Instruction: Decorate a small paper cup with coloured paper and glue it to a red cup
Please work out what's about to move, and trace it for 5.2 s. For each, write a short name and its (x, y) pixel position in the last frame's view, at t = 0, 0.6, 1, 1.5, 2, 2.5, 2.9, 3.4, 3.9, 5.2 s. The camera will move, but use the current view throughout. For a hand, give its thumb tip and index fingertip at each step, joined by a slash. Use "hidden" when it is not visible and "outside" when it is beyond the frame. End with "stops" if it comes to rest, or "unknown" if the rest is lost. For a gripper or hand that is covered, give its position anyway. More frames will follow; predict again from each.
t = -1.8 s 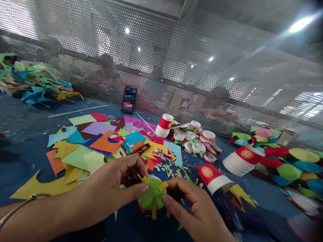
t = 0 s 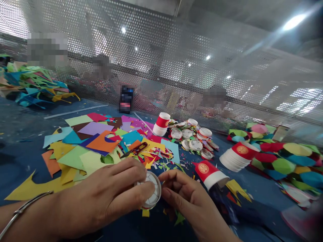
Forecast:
paper cup turtle with green base and coloured tabs: (149, 190) (146, 179) (145, 183) (147, 181) (142, 177) (142, 197) (142, 204) (109, 128) (127, 151) (124, 131)
left hand: (135, 191)/(161, 194) (126, 172)/(140, 153) (134, 177)/(140, 165) (145, 181)/(142, 147) (142, 175)/(142, 144) (144, 192)/(150, 155) (139, 204)/(152, 157) (110, 126)/(110, 119) (130, 153)/(132, 129) (125, 132)/(118, 118)
right hand: (161, 188)/(158, 184) (159, 191)/(159, 180) (158, 189)/(159, 181) (159, 188)/(160, 180) (165, 178)/(163, 181) (157, 189)/(156, 178) (154, 199)/(153, 203) (163, 187)/(161, 194) (175, 176)/(178, 180) (156, 196)/(159, 210)

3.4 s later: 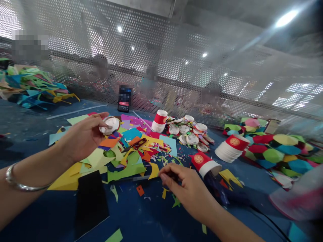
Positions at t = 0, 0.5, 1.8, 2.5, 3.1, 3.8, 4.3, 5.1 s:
paper cup turtle with green base and coloured tabs: (110, 124) (128, 144) (124, 127) (145, 156) (151, 153) (186, 115) (191, 116) hidden
left hand: (111, 122)/(111, 116) (130, 145)/(132, 125) (125, 127)/(118, 115) (146, 157)/(143, 133) (133, 135)/(135, 134) (136, 161)/(141, 158) (131, 168)/(139, 168) (136, 161)/(136, 160)
right hand: (161, 175)/(160, 181) (172, 165)/(174, 169) (155, 180)/(158, 193) (155, 169)/(162, 181) (160, 166)/(164, 178) (194, 122)/(196, 129) (194, 120)/(195, 119) (174, 137)/(183, 146)

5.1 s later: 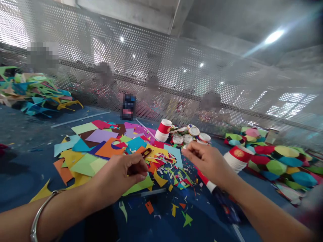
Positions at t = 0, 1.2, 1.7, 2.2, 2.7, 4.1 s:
translucent glue stick: (153, 192) (167, 180) (183, 176) (178, 172) hidden hidden
small dark thread snips: (145, 153) (145, 153) (145, 153) (145, 153) (142, 157) (170, 159)
left hand: (145, 176)/(145, 175) (132, 168)/(134, 169) (127, 165)/(125, 167) (126, 153)/(124, 155) (122, 149)/(122, 150) (132, 153)/(121, 160)
right hand: (182, 150)/(191, 160) (180, 182)/(182, 185) (192, 181)/(198, 187) (183, 179)/(185, 184) (151, 155)/(147, 153) (185, 161)/(184, 164)

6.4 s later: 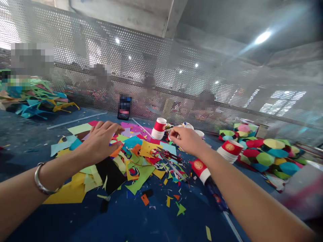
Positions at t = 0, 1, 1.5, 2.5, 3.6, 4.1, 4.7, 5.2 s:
red and white paper cup: (159, 126) (161, 119) (162, 115) (137, 131) (138, 141) (141, 154) (129, 147) (130, 139)
red and white paper cup: hidden (155, 128) (155, 128) hidden (158, 119) (158, 127) stops
left hand: (121, 141)/(124, 133) (121, 142)/(125, 135) (123, 144)/(126, 137) (127, 133)/(128, 138) (126, 139)/(128, 135) (137, 143)/(136, 148) (139, 150)/(130, 134) (132, 137)/(132, 140)

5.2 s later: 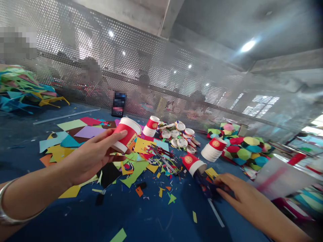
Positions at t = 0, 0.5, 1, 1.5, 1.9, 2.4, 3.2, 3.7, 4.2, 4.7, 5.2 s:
red and white paper cup: (126, 135) (132, 140) (135, 144) (136, 140) (139, 139) (140, 138) (141, 142) (145, 146) (147, 145) stops
small dark thread snips: (162, 153) (161, 153) (160, 151) (167, 145) (148, 155) (148, 159) (146, 160) (147, 164) (149, 164) hidden hidden
left hand: (128, 133)/(128, 136) (135, 147)/(130, 133) (138, 152)/(134, 134) (138, 146)/(133, 132) (141, 148)/(135, 131) (140, 148)/(134, 133) (143, 153)/(138, 138) (143, 160)/(139, 139) (145, 159)/(140, 138) (143, 152)/(142, 140) (143, 151)/(146, 151)
right hand: (217, 188)/(215, 188) (170, 155)/(168, 157) (165, 152)/(165, 153) (167, 148)/(167, 146) (148, 148)/(149, 158) (147, 147)/(145, 163) (146, 150)/(145, 167) (145, 150)/(146, 167) (147, 149)/(149, 168) (148, 148)/(150, 167) (145, 151)/(150, 168)

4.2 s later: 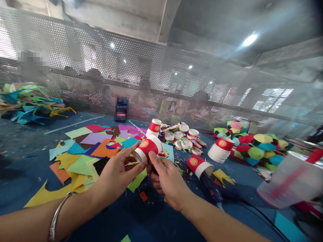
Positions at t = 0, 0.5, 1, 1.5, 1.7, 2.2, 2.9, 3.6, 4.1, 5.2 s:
small dark thread snips: (152, 167) hidden hidden hidden hidden (151, 169) (152, 170) (150, 169) (146, 162) (151, 169)
left hand: (147, 163)/(142, 141) (144, 155)/(143, 143) (144, 154)/(147, 155) (145, 155)/(151, 147) (146, 154)/(152, 147) (147, 155)/(152, 145) (147, 154)/(151, 145) (147, 159)/(150, 140) unknown

